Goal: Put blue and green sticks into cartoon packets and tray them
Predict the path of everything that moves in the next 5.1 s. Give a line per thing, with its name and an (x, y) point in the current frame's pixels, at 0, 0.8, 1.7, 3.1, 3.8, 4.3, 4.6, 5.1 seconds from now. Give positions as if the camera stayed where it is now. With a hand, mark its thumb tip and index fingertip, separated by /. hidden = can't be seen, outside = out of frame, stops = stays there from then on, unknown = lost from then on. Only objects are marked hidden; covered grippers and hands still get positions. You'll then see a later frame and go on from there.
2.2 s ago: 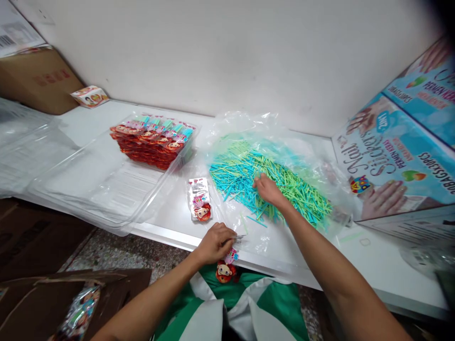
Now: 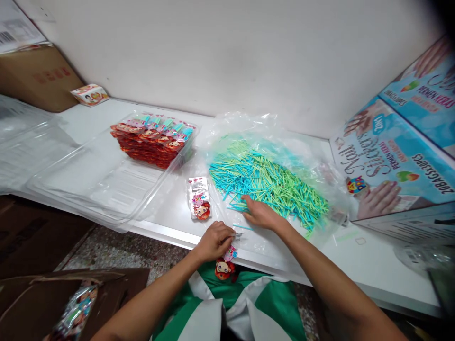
cartoon girl packet: (226, 260) (227, 260) (244, 247) (238, 240) (240, 246) (236, 241) (243, 229) (251, 231)
bunch of blue and green sticks: (242, 207) (262, 191) (280, 209) (263, 229) (266, 223) (267, 225) (259, 228) (253, 229)
left hand: (232, 240)/(239, 237) (233, 240)/(239, 238) (259, 231)/(263, 231) (234, 224)/(236, 223) (251, 223)/(252, 226) (254, 230)/(249, 231) (251, 230)/(250, 232) (249, 233)/(253, 227)
right hand: (246, 213)/(242, 200) (260, 188)/(260, 188) (282, 195)/(272, 199) (257, 224)/(250, 223) (259, 221)/(253, 215) (262, 226)/(250, 212) (262, 236)/(251, 212) (261, 236)/(251, 204)

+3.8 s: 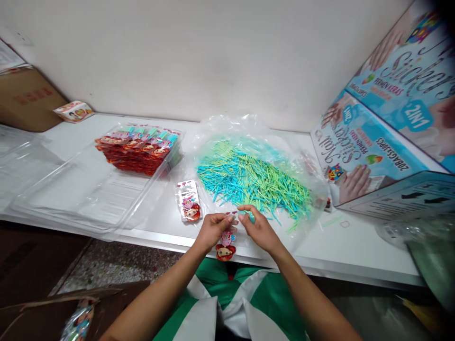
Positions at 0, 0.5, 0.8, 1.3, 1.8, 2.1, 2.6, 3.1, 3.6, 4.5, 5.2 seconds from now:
cartoon girl packet: (227, 241) (223, 237) (229, 225) (237, 226) (228, 258) (235, 243) (232, 240) (234, 241) (235, 245) (238, 247) (238, 248)
bunch of blue and green sticks: (250, 216) (250, 217) (245, 222) (240, 224) (239, 227) (236, 226) (233, 215) (235, 217) (238, 218) (240, 221) (240, 223)
left hand: (234, 218)/(237, 221) (239, 224)/(235, 226) (236, 224)/(236, 227) (235, 228)/(239, 222) (243, 232)/(240, 239) (248, 232)/(244, 233) (235, 221)/(238, 228) (238, 223)/(239, 230) (240, 225)/(243, 232) (244, 229)/(244, 237) (244, 228)/(245, 236)
right hand: (242, 215)/(237, 211) (244, 219)/(234, 207) (247, 229)/(237, 208) (248, 230)/(237, 200) (238, 218)/(231, 212) (231, 207)/(231, 212) (240, 215)/(240, 221) (243, 218)/(239, 220) (245, 219)/(240, 213) (245, 219)/(244, 220) (244, 220)/(243, 220)

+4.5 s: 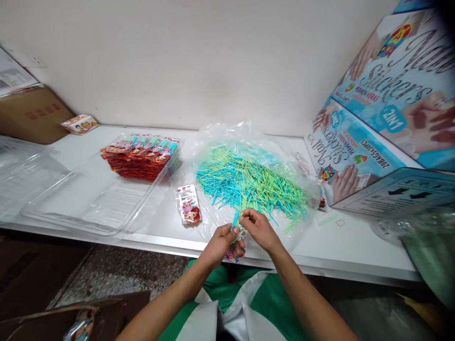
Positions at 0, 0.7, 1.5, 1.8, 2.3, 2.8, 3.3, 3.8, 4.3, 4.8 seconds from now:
cartoon girl packet: (235, 245) (235, 246) (233, 243) (235, 243) (229, 233) (233, 224) (233, 224) (233, 235) (234, 225) (232, 228)
left hand: (240, 227)/(241, 236) (241, 227)/(242, 235) (237, 224)/(239, 232) (241, 227)/(241, 234) (232, 216)/(233, 220) (238, 234)/(238, 220) (236, 231)/(237, 229) (239, 235)/(239, 230) (240, 236)/(241, 226) (237, 231)/(238, 233)
right hand: (241, 218)/(240, 219) (240, 219)/(240, 220) (240, 219)/(238, 220) (238, 206)/(236, 211) (238, 217)/(238, 221) (244, 215)/(239, 212) (244, 213)/(240, 201) (246, 217)/(233, 206) (246, 213)/(249, 193) (241, 212)/(237, 210)

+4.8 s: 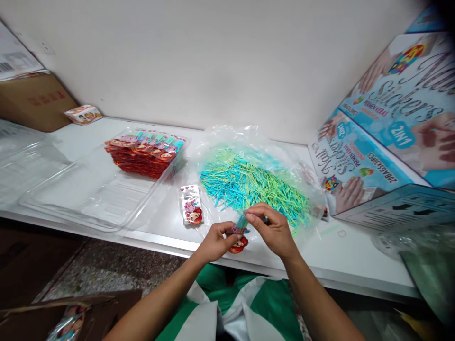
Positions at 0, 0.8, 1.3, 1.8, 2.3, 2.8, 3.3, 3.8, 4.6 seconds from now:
cartoon girl packet: (240, 233) (238, 230) (227, 222) (128, 137) (121, 138) (128, 141) hidden hidden hidden
bunch of blue and green sticks: (242, 222) (242, 216) (231, 207) (131, 128) hidden hidden hidden hidden hidden
single blue stick: (266, 220) (264, 213) (252, 204) (245, 216) (237, 247) (236, 250) stops
left hand: (243, 236)/(243, 238) (241, 235)/(244, 238) (229, 227)/(232, 228) (138, 147)/(129, 146) (130, 138)/(110, 135) (133, 137)/(126, 135) (147, 141)/(147, 136) unknown
right hand: (250, 217)/(246, 215) (247, 208)/(244, 205) (235, 199)/(234, 195) (238, 215)/(235, 215) (230, 238)/(227, 240) (229, 243)/(226, 240) stops

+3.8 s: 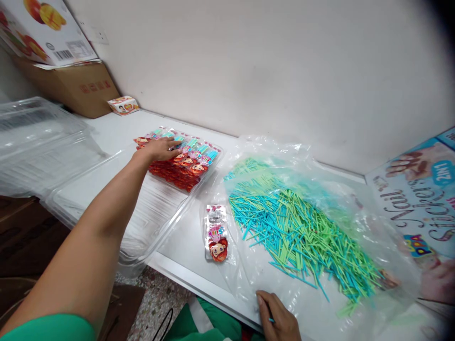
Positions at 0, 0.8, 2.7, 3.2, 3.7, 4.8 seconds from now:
single blue stick: (271, 319) (270, 325) (270, 324) (269, 321) (268, 319) outside

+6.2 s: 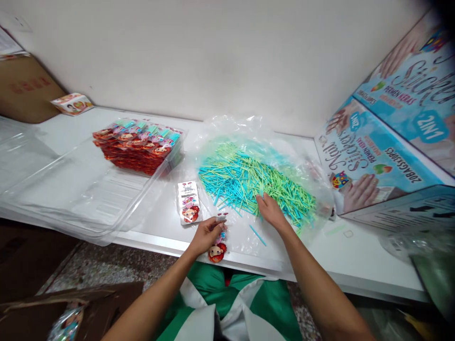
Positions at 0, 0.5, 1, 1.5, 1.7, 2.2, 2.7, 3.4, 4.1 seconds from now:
cartoon girl packet: (218, 240) (218, 240) (219, 239) (219, 239) (219, 239) (219, 239) (219, 239) (233, 258) (237, 267)
bunch of green and blue sticks: (261, 197) (256, 229) (264, 222) (274, 227) (273, 231) (275, 235) (270, 232) (268, 229) (264, 239)
left hand: (223, 225)/(227, 222) (224, 225)/(228, 220) (225, 225)/(227, 220) (224, 225)/(226, 220) (224, 225)/(226, 220) (225, 225)/(226, 220) (225, 226)/(227, 220) (243, 236)/(244, 234) (247, 238)/(250, 238)
right hand: (257, 196)/(256, 202) (255, 231)/(259, 232) (258, 222)/(255, 221) (268, 229)/(267, 227) (270, 237)/(271, 234) (274, 226)/(271, 229) (263, 229)/(260, 231) (256, 228)/(249, 225) (253, 239)/(245, 238)

